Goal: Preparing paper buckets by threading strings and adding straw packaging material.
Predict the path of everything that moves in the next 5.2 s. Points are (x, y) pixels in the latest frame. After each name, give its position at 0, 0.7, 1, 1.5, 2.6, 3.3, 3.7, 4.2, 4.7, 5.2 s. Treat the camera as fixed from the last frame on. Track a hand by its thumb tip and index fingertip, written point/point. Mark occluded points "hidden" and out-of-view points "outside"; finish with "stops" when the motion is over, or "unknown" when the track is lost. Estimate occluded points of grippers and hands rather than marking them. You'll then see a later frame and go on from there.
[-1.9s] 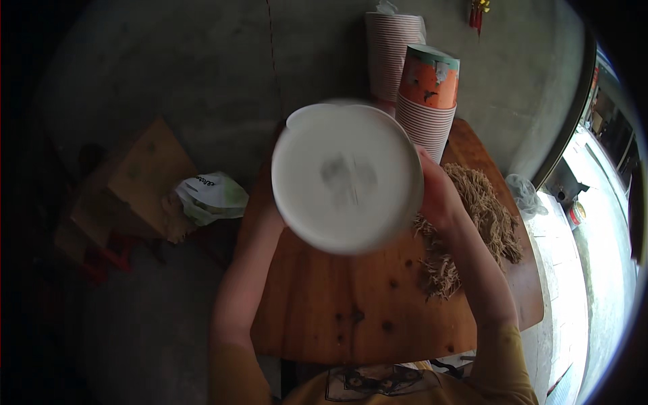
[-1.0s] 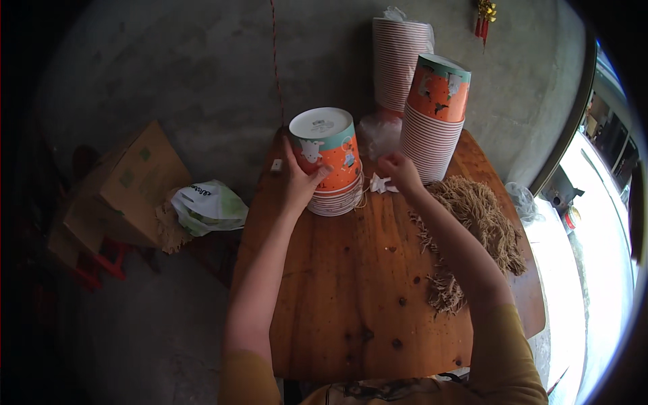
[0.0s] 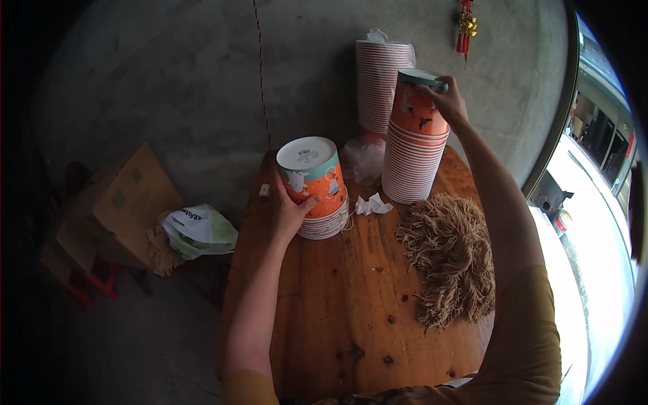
orange Halloween paper bucket: (421, 102) (454, 56) (400, 205) (360, 274) (360, 277) (363, 278) (364, 278) (363, 278) (366, 279) (376, 290)
strand of brown twine: hidden hidden hidden hidden (437, 346) (403, 303) (392, 295) (390, 295) (399, 298) (412, 332)
left hand: (318, 198)/(276, 167) (290, 198)/(258, 180) (393, 279)/(387, 247) (362, 317)/(376, 303) (377, 320)/(383, 300) (364, 307)/(375, 284) (364, 305)/(376, 275) (367, 304)/(377, 274) (374, 312)/(384, 282) (403, 313)/(400, 315)
right hand: (419, 86)/(440, 81) (474, 54)/(491, 55) (461, 218)/(443, 210) (488, 267)/(487, 261) outside (404, 309)/(408, 307) (396, 301)/(402, 298) (394, 300)/(400, 298) (404, 306)/(408, 304) (418, 338)/(421, 330)

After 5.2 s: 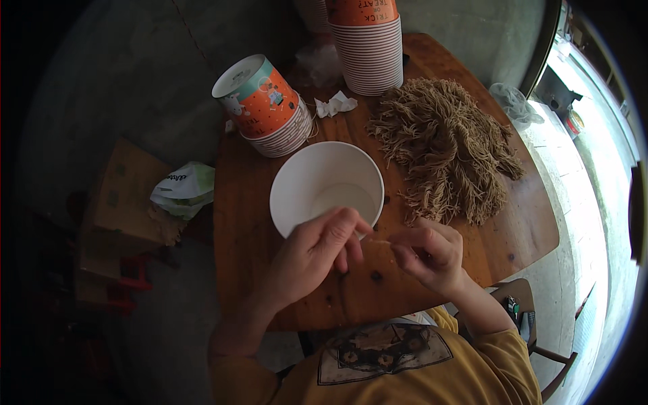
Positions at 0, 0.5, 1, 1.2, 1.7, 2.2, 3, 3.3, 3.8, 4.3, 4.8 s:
orange Halloween paper bucket: (327, 191) (327, 191) (327, 191) (327, 191) (327, 191) (327, 189) (326, 210) (331, 213) stops
strand of brown twine: (383, 242) (387, 278) (381, 265) (391, 237) (360, 230) (362, 224) (377, 235) (374, 222) (386, 214) (390, 214) (393, 218)
left hand: (354, 218)/(362, 221) (384, 275)/(372, 296) (367, 260)/(357, 259) (359, 246)/(351, 219) (346, 234)/(354, 195) (346, 236)/(353, 195) (366, 237)/(363, 229) (362, 211)/(363, 213) (388, 211)/(388, 213) (388, 220)/(394, 222) (387, 218)/(392, 214)
right hand: (393, 250)/(393, 239) (392, 283)/(391, 274) (392, 266)/(392, 269) (396, 241)/(404, 246) (366, 232)/(379, 229) (368, 229)/(378, 228) (381, 242)/(389, 240) (422, 224)/(425, 231) (379, 196)/(380, 189) (408, 197)/(409, 181) (394, 240)/(404, 241)

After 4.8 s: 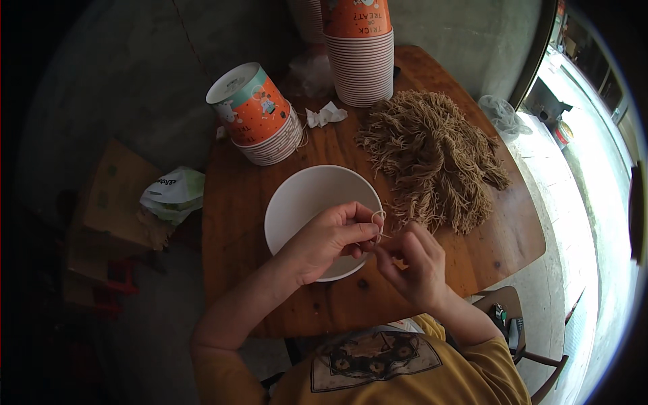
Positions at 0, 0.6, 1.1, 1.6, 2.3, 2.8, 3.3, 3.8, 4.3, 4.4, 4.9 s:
strand of brown twine: (380, 227) (377, 232) (376, 233) (375, 233) (373, 237) (370, 236) (374, 243) (370, 240) (373, 243) stops
left hand: (374, 227)/(379, 223) (371, 235)/(370, 220) (372, 239)/(371, 223) (366, 236)/(375, 224) (361, 239)/(373, 218) (363, 243)/(369, 227) (366, 246)/(362, 239) (353, 236)/(356, 226) (365, 245)/(365, 235) (365, 248)/(363, 239) (364, 248)/(359, 243)
right hand: (381, 249)/(391, 249) (389, 237)/(389, 225) (382, 242)/(388, 229) (383, 243)/(391, 236) (382, 243)/(389, 235) (380, 244)/(389, 238) (381, 249)/(389, 243) (381, 250)/(389, 244) (378, 250)/(388, 243) stops

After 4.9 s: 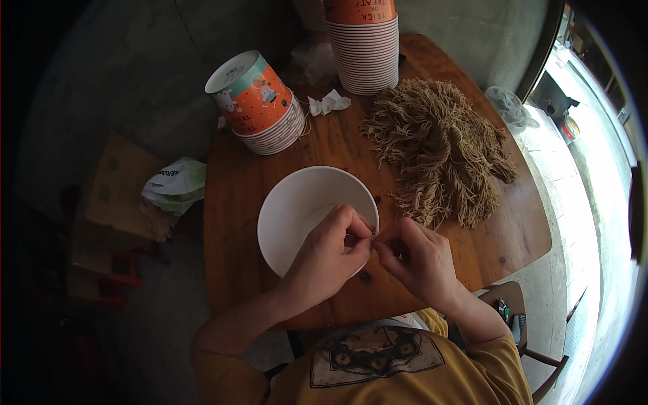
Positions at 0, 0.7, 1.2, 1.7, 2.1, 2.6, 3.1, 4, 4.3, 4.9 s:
strand of brown twine: (373, 239) (376, 236) (374, 236) (377, 232) (382, 230) (387, 225) (389, 235) stops
left hand: (366, 241)/(361, 235) (367, 239)/(362, 226) (369, 236)/(363, 225) (368, 235)/(369, 224) (377, 238)/(376, 226) (377, 238)/(376, 230) (379, 237)/(375, 233) (369, 237)/(368, 236) (373, 239)/(374, 233) (375, 238)/(371, 233)
right hand: (380, 248)/(388, 240) (385, 241)/(393, 236) (387, 242)/(383, 231) (386, 229)/(383, 227) (388, 224)/(387, 224) (395, 215)/(392, 217) (399, 222)/(391, 210) (394, 234)/(396, 225) (399, 239)/(395, 224) (401, 229)/(400, 229)

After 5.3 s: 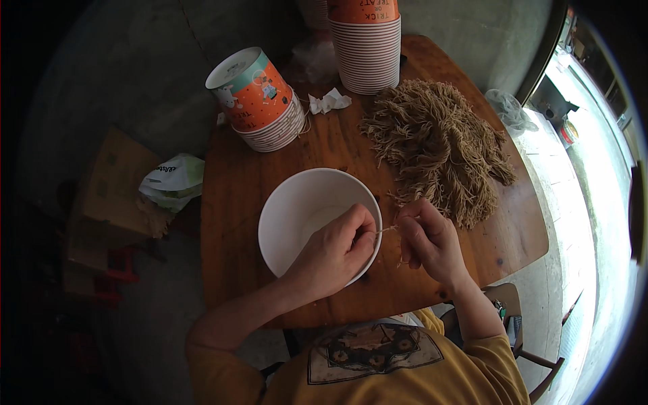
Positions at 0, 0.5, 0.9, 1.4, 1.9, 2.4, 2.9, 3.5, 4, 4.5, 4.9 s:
orange Halloween paper bucket: (320, 227) (321, 224) (320, 201) (309, 197) (311, 197) (313, 200) (299, 197) (285, 217) (279, 203) (294, 210) (285, 214)
strand of brown twine: (388, 229) (389, 224) (363, 239) (355, 224) (362, 229) (368, 238) (369, 222) (321, 185) (343, 167) (326, 178) (311, 176)
left hand: (372, 236)/(367, 234) (372, 266)/(362, 253) (332, 264)/(329, 252) (356, 235)/(349, 226) (355, 240)/(349, 234) (355, 242)/(348, 237) (326, 245)/(330, 233) (235, 232)/(241, 222) (302, 248)/(302, 237) (250, 224)/(257, 220) (241, 229)/(250, 227)
right hand: (405, 219)/(401, 225) (406, 217)/(401, 214) (382, 219)/(377, 207) (352, 223)/(348, 210) (368, 223)/(362, 212) (383, 228)/(376, 218) (416, 207)/(398, 199) (438, 129)/(412, 127) (496, 132)/(475, 120) (357, 203)/(344, 199) (329, 222)/(320, 222)

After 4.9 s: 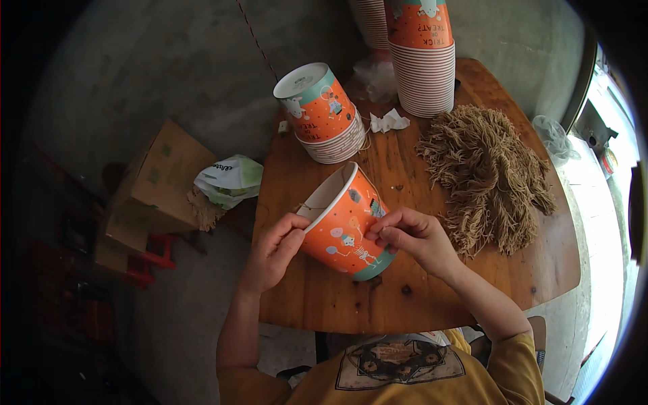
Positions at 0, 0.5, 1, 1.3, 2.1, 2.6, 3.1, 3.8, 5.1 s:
orange Halloween paper bucket: (344, 222) (340, 227) (350, 215) (354, 214) (358, 211) (358, 212) (355, 213) (382, 227) (382, 227)
strand of brown twine: (373, 189) (366, 202) (383, 195) (356, 176) (363, 178) (363, 178) (369, 178) (424, 218) (403, 215)
left hand: (302, 230)/(310, 229) (328, 230)/(332, 220) (352, 238)/(352, 230) (363, 237)/(361, 231) (375, 246)/(367, 232) (378, 245)/(374, 227) (385, 247)/(389, 222) (398, 241)/(399, 243) (437, 230)/(440, 235)
right hand: (384, 233)/(376, 233) (370, 251)/(363, 249) (381, 237)/(371, 233) (382, 243)/(374, 236) (397, 237)/(403, 232) (393, 238)/(407, 235) (393, 238)/(406, 234) (444, 253)/(450, 245) (432, 224)/(421, 216)

